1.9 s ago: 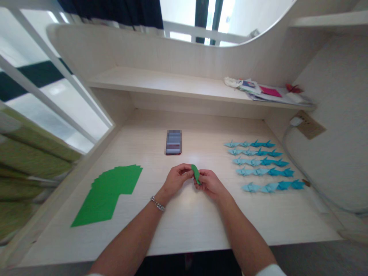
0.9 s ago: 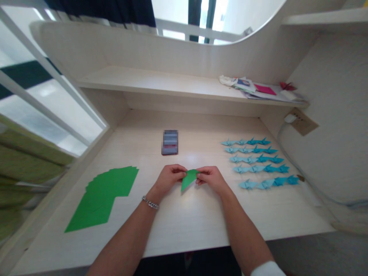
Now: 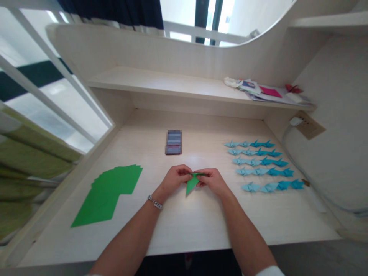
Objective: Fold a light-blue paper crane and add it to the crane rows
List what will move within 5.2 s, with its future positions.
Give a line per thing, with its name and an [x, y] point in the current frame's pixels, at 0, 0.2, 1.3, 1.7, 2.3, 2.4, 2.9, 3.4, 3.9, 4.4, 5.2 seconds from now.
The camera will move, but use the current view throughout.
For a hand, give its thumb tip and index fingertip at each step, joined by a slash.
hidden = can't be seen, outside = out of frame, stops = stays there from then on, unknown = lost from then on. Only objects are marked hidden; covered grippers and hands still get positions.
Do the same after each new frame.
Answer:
folded green origami paper: [192, 182] [191, 182] [191, 183] [192, 180] [191, 181] [190, 182] [191, 180] [192, 175] stops
left hand: [192, 177]/[193, 175] [191, 175]/[192, 173] [193, 175]/[194, 174] [192, 171]/[193, 168] [193, 175]/[193, 170] [193, 174]/[193, 170] [193, 173]/[193, 167] [194, 175]/[192, 167] [194, 174]/[193, 167] stops

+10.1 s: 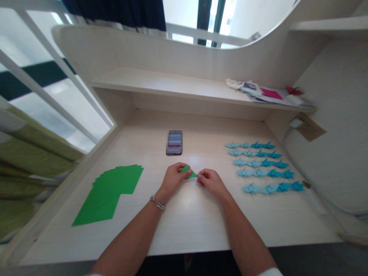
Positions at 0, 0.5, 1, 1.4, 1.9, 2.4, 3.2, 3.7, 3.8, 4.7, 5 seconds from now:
folded green origami paper: [189, 172] [190, 175] [191, 178] [190, 176] [187, 172] [188, 177] [196, 168] [193, 169] [194, 169] [199, 170] [200, 171]
left hand: [192, 172]/[190, 169] [193, 172]/[192, 171] [194, 174]/[194, 176] [192, 170]/[191, 172] [188, 166]/[187, 169] [190, 167]/[191, 172] [193, 172]/[194, 163] [194, 171]/[194, 163] [194, 171]/[193, 163] [197, 176]/[200, 166] [198, 177]/[201, 166]
right hand: [197, 176]/[198, 180] [197, 177]/[197, 180] [195, 177]/[194, 179] [198, 180]/[196, 181] [200, 172]/[199, 174] [196, 176]/[196, 179] [202, 169]/[202, 167] [195, 175]/[194, 171] [196, 174]/[194, 171] [200, 172]/[198, 170] [201, 173]/[198, 170]

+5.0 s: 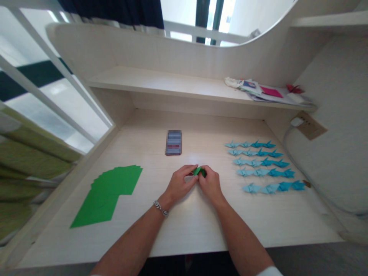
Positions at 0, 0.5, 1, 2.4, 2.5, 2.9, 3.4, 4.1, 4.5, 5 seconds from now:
folded green origami paper: [199, 171] [199, 173] [198, 176] [193, 168] [194, 169] [192, 168] [194, 171] [194, 172] [195, 172] [196, 175]
left hand: [197, 177]/[200, 167] [189, 168]/[194, 164] [194, 172]/[195, 172] [189, 167]/[188, 167] [190, 168]/[188, 169] [192, 171]/[192, 168] [194, 172]/[193, 164] [196, 175]/[195, 164] [196, 175]/[195, 165] [197, 176]/[198, 167]

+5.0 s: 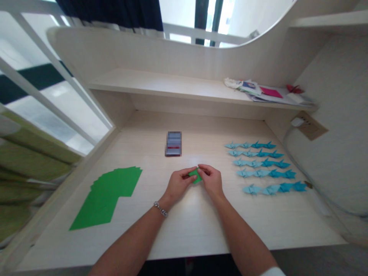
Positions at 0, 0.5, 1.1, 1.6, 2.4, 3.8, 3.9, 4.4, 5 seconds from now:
folded green origami paper: [195, 176] [197, 176] [197, 174] [197, 175] [195, 169] [195, 178] [194, 178] [191, 176] [197, 168]
left hand: [197, 177]/[198, 168] [196, 175]/[196, 167] [198, 177]/[195, 169] [198, 182]/[195, 172] [197, 177]/[193, 170] [195, 174]/[194, 167] [196, 175]/[193, 168] [191, 171]/[189, 166] [193, 172]/[192, 167]
right hand: [199, 170]/[198, 166] [200, 169]/[199, 166] [201, 167]/[200, 164] [200, 168]/[200, 164] [196, 175]/[199, 170] [195, 178]/[198, 174] [194, 179]/[197, 174] [189, 183]/[194, 178] [194, 176]/[198, 174]

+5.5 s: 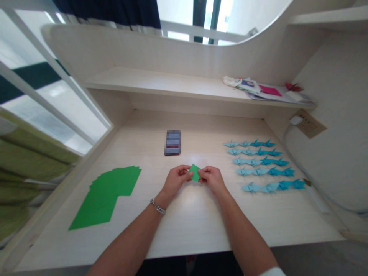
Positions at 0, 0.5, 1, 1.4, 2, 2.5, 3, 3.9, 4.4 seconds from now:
folded green origami paper: [195, 172] [193, 178] [194, 177] [194, 174] [193, 181] [192, 180] [191, 181] stops
right hand: [198, 170]/[200, 175] [196, 173]/[197, 175] [196, 172]/[198, 174] [196, 171]/[198, 171] [195, 176]/[196, 176] stops

